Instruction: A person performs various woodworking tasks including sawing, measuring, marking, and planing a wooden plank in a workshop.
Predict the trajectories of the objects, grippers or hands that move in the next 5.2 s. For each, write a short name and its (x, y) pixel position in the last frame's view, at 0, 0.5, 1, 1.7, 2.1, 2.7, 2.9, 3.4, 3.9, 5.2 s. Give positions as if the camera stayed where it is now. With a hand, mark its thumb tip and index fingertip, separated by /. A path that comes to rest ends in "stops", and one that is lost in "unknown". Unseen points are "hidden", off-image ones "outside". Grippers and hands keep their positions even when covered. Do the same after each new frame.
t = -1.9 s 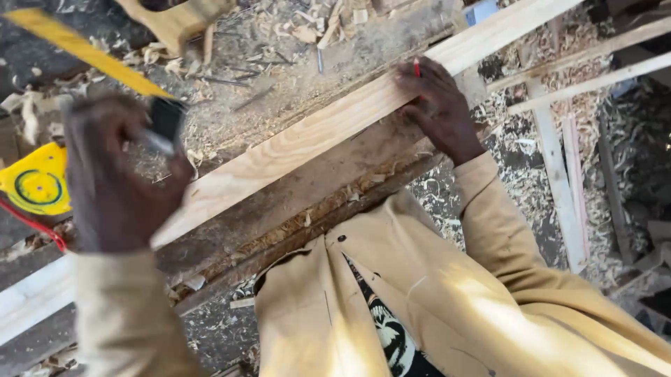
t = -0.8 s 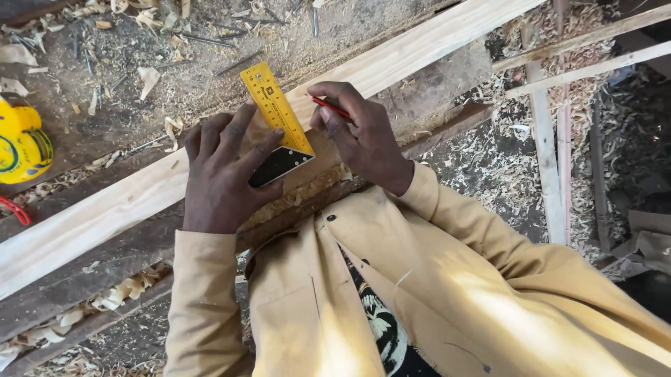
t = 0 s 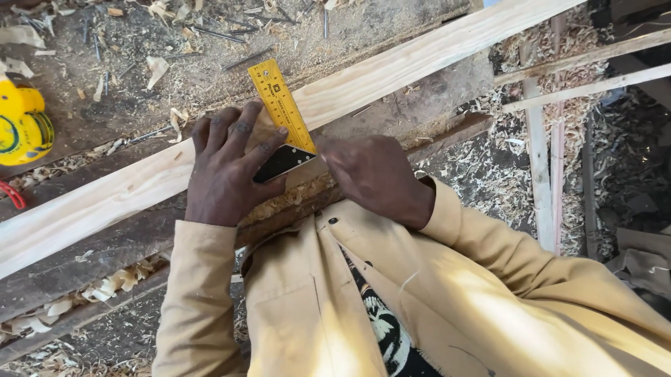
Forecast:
yellow try square with black handle: (284, 118) (282, 117) (311, 104) (279, 99) (281, 99) (280, 100) (280, 99) (279, 99) (281, 101) (296, 138)
red pencil: hidden hidden (367, 132) (341, 134) (368, 101) (327, 104) (324, 104) (319, 106) hidden (371, 127)
long pale wooden plank: (241, 139) (243, 140) (261, 137) (277, 129) (262, 134) (265, 135) (264, 134) (270, 130) (275, 132) (283, 158)
left hand: (281, 179)/(281, 133) (279, 178)/(279, 134) (264, 163)/(245, 110) (324, 164)/(293, 117) (307, 150)/(302, 122) (304, 145)/(305, 118) (305, 145)/(306, 120) (305, 145)/(306, 119) (308, 147)/(310, 115) (327, 181)/(321, 139)
right hand: (323, 145)/(320, 145) (337, 160)/(327, 169) (350, 134)/(347, 135) (330, 140)/(325, 141) (377, 116)/(371, 85) (346, 115)/(332, 90) (345, 118)/(332, 92) (337, 119)/(328, 91) (351, 129)/(329, 132) (394, 132)/(376, 117)

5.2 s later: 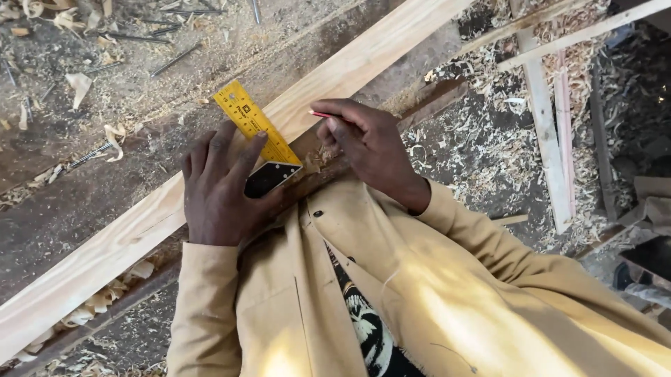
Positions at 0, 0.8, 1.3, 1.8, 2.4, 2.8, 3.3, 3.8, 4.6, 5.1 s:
yellow try square with black handle: (262, 134) (264, 134) (254, 135) (82, 122) (82, 122) hidden hidden hidden hidden hidden
red pencil: (323, 114) (269, 113) (213, 65) outside stops
long pale wooden plank: (225, 162) (223, 166) (205, 172) (259, 146) (272, 77) outside outside outside outside outside
left hand: (282, 178)/(262, 137) (284, 183)/(256, 135) (260, 187)/(236, 146) (231, 191)/(185, 147) (357, 45)/(326, 6) outside outside outside outside outside
right hand: (328, 119)/(312, 105) (276, 130)/(264, 103) (303, 134)/(295, 133) outside outside (614, 47)/(611, 39) (625, 68)/(614, 44) (628, 30)/(620, 6) (637, 14)/outside outside

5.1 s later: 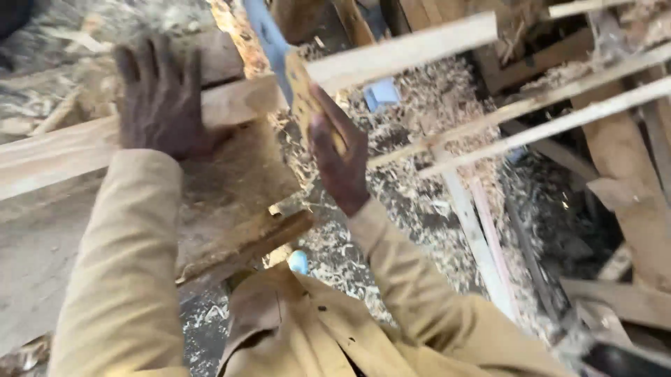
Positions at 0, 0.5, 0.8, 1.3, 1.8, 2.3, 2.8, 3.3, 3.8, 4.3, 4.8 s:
long pale wooden plank: (94, 145) (122, 133) (107, 149) (100, 144) (97, 147) (89, 143) (94, 152) (103, 155) (78, 133) (93, 153) (96, 151)
hand saw with wooden handle: (285, 63) (317, 98) (296, 64) (313, 107) (326, 148) (341, 176) (348, 184) (358, 178) (309, 92) (334, 142) (314, 85)
left hand: (244, 127)/(206, 45) (253, 117)/(214, 40) (250, 122)/(209, 44) (253, 119)/(204, 44) (247, 122)/(205, 47) (257, 120)/(208, 45) (254, 123)/(209, 49) (257, 124)/(213, 52) (251, 123)/(198, 51) (202, 136)/(122, 121) (194, 138)/(124, 128)
right hand: (326, 121)/(328, 89) (359, 160)/(348, 131) (341, 113)/(334, 94) (349, 168)/(346, 147) (366, 213)/(353, 202) (393, 264)/(388, 246) (393, 267)/(390, 243) (384, 243)/(370, 212) (347, 178)/(339, 151) (378, 223)/(372, 202) (345, 138)/(341, 113)

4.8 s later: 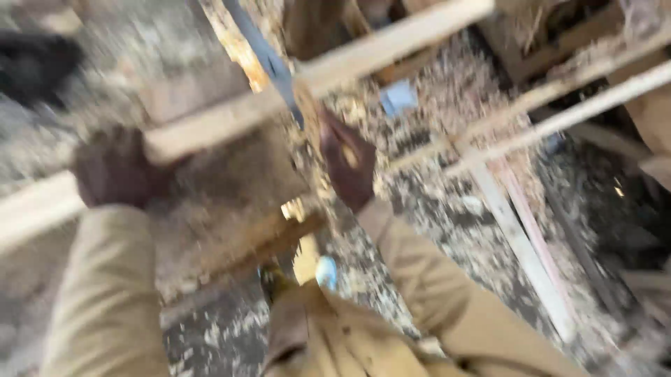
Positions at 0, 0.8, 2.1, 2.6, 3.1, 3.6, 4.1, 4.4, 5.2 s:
long pale wooden plank: (110, 173) (108, 169) (123, 180) (110, 156) (117, 169) (97, 202) (85, 189) (78, 186) (99, 180)
hand saw with wooden handle: (285, 84) (253, 80) (269, 92) (260, 69) (293, 116) (265, 81) (270, 118) (291, 137) (253, 79)
left hand: (195, 151)/(133, 150) (182, 124)/(173, 124) (180, 121)/(181, 131) (187, 125)/(182, 120) (189, 120)/(190, 117) (220, 165)/(185, 101) (213, 150)/(158, 77) (215, 149)/(158, 73) (228, 144)/(165, 82)
right hand: (322, 128)/(317, 107) (293, 112)/(286, 85) (307, 139)/(301, 119) (310, 149)/(308, 127) (344, 191)/(336, 166) (307, 128)/(302, 103) (325, 166)/(314, 148) (350, 185)/(341, 164) (293, 97)/(286, 84)

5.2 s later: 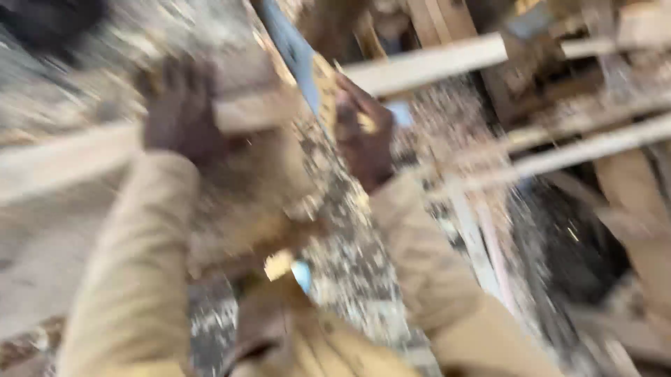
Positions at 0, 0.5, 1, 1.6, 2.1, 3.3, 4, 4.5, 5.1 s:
long pale wooden plank: (110, 149) (97, 146) (108, 143) (101, 135) (105, 146) (108, 131) (130, 154) (108, 132) (126, 140)
hand saw with wooden handle: (304, 71) (315, 60) (330, 90) (346, 47) (363, 129) (351, 63) (366, 88) (368, 89) (353, 102)
left hand: (252, 132)/(199, 56) (249, 125)/(196, 47) (263, 126)/(203, 50) (261, 123)/(211, 50) (263, 124)/(198, 48) (254, 116)/(205, 45) (270, 122)/(203, 53) (259, 121)/(198, 43) (267, 118)/(204, 52)
right hand: (344, 97)/(333, 83) (354, 108)/(346, 119) (365, 156)/(353, 144) (373, 124)/(357, 96) (394, 212)/(384, 193) (376, 130)/(369, 110) (382, 135)/(374, 115) (390, 169)/(373, 144) (376, 174)/(365, 155)

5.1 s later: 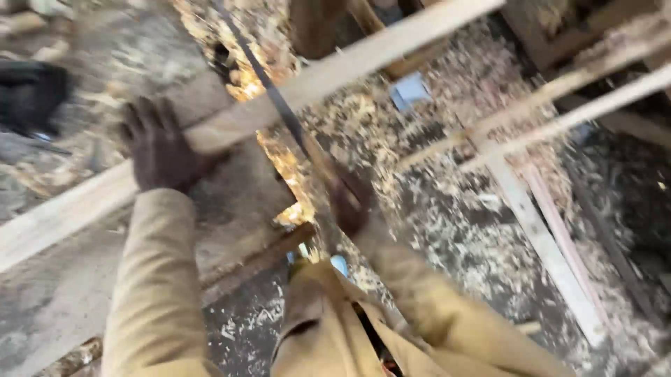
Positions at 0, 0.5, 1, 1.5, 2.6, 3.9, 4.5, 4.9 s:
long pale wooden plank: (105, 191) (100, 189) (93, 196) (84, 190) (44, 197) (49, 219) outside outside
hand saw with wooden handle: (288, 117) (291, 115) (332, 179) (278, 91) outside stops
short pale wooden offcut: hidden hidden hidden hidden (298, 44) (295, 117) outside outside
left hand: (230, 144)/(160, 99) (229, 148)/(154, 99) (224, 147)/(149, 97) (221, 152)/(145, 93) (218, 127)/(141, 83) (146, 203)/(93, 172) outside outside
right hand: (337, 181)/(328, 161) (327, 162)/(322, 138) (386, 242)/(377, 208) (306, 120)/(301, 108) (142, 9)/outside (305, 104)/(334, 139) outside outside

